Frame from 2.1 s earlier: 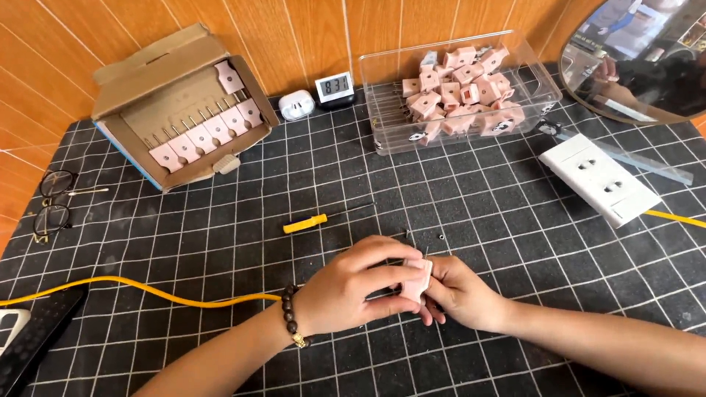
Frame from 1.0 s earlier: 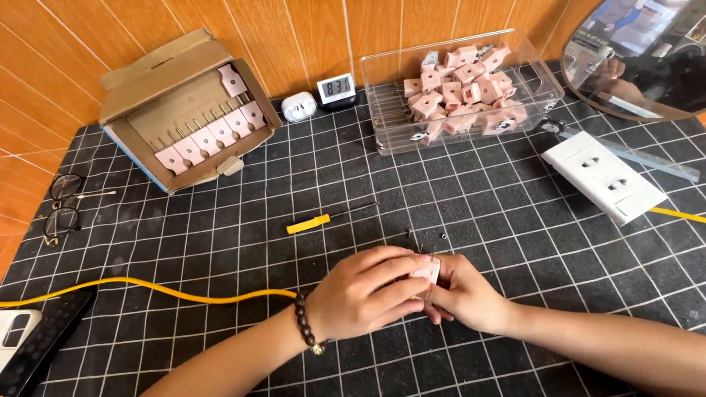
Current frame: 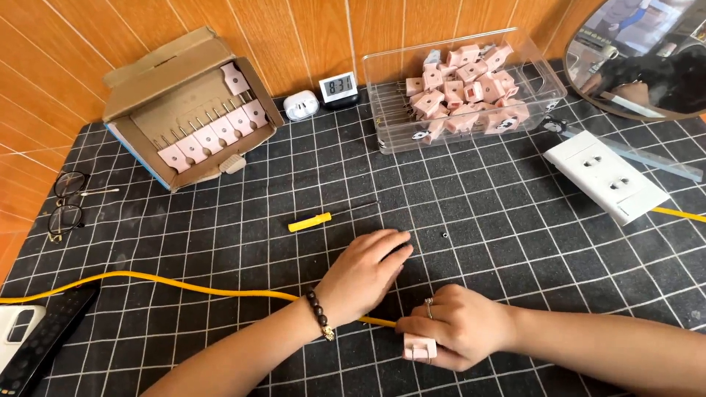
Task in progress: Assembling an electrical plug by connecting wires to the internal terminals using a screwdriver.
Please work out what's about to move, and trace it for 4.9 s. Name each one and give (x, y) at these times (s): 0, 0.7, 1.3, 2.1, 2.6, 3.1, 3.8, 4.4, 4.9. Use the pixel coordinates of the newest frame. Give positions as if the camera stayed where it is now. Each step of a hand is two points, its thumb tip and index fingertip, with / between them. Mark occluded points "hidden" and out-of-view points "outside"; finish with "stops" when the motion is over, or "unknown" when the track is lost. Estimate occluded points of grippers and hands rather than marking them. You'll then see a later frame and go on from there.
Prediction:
pink electrical plug: (419, 347) (419, 335) (421, 265) (404, 256) (400, 251) (409, 263) (410, 259) (426, 231) (427, 231)
yellow cable: (193, 288) (193, 287) (200, 285) (195, 284) (199, 285) (199, 290) (200, 288) (186, 278) (204, 276)
yellow-handled screwdriver: (319, 219) (319, 219) (319, 219) (319, 219) (319, 219) (319, 219) (319, 219) (316, 219) (353, 242)
left hand: (401, 268)/(411, 247) (397, 259)/(397, 252) (415, 288)/(413, 275) (406, 262)/(405, 245) (398, 251)/(401, 241) (406, 266)/(407, 253) (410, 268)/(404, 248) (312, 228)/(325, 208) (360, 252)/(359, 235)
right hand: (415, 353)/(402, 326) (413, 347)/(403, 322) (411, 289)/(408, 279) (415, 291)/(407, 226) (447, 244)/(443, 229) (428, 258)/(420, 258) (414, 287)/(408, 262) (425, 250)/(418, 239) (426, 251)/(421, 240)

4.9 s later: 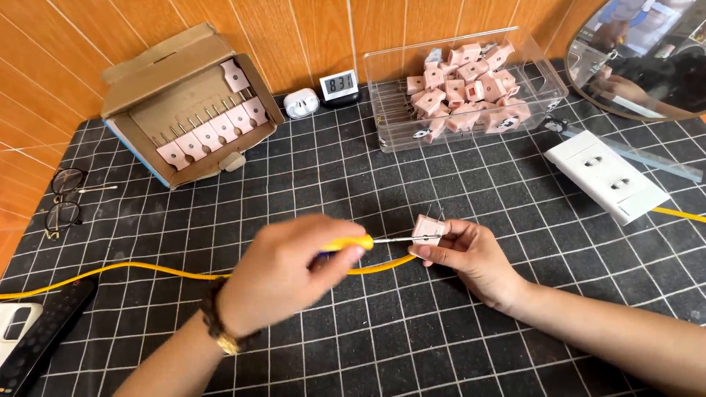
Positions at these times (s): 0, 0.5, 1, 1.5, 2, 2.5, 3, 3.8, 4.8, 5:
yellow-handled screwdriver: (355, 243) (370, 260) (379, 277) (396, 266) (390, 270) (394, 266) (395, 268) (388, 267) stops
left hand: (361, 253)/(361, 235) (371, 254)/(351, 266) (390, 308)/(389, 277) (393, 314)/(392, 283) (380, 310)/(384, 274) (403, 314)/(392, 276) (394, 305)/(385, 274) (385, 300)/(375, 270) (395, 302)/(387, 263) (384, 295)/(376, 266)

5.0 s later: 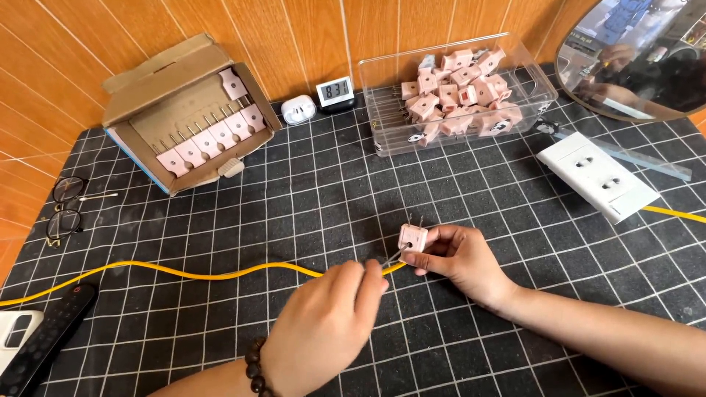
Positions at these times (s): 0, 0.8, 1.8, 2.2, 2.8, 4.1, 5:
pink electrical plug: (411, 239) (416, 235) (425, 274) (415, 267) (412, 267) (391, 268) (390, 269)
yellow cable: (204, 277) (190, 277) (202, 285) (203, 279) (197, 273) (192, 300) (192, 292)
yellow-handled screwdriver: (381, 268) (320, 204) (302, 207) stops
white power strip: (598, 176) (598, 176) (598, 176) (598, 176) (598, 176) (404, 283) (400, 271)
left hand: (379, 297)/(371, 268) (323, 211)/(327, 202) (413, 296)/(416, 248) (396, 270)/(395, 254) (402, 279)/(409, 253) (407, 281)/(391, 262) (396, 315)/(390, 234)
right hand: (412, 258)/(410, 250) (413, 253)/(411, 239) (438, 254)/(429, 280) (447, 255)/(456, 231) (437, 274)/(427, 263) (441, 320)/(410, 245) (429, 310)/(419, 226)

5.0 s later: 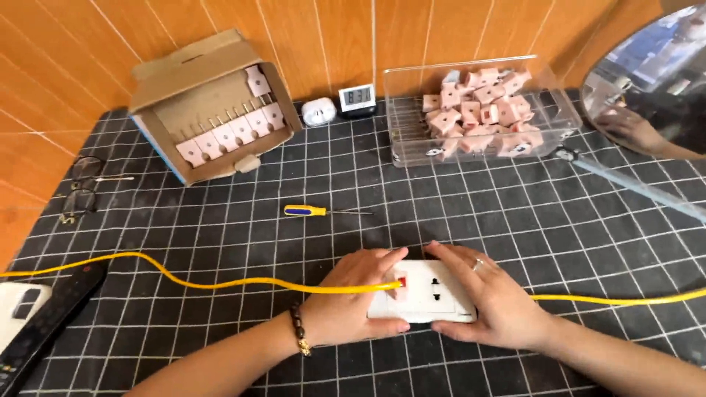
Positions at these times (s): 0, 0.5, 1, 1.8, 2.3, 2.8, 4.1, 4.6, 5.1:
right hand: (437, 330)/(435, 244) (438, 330)/(441, 239) (443, 329)/(431, 257) (441, 329)/(438, 244) (442, 330)/(435, 250) (442, 330)/(429, 256) stops

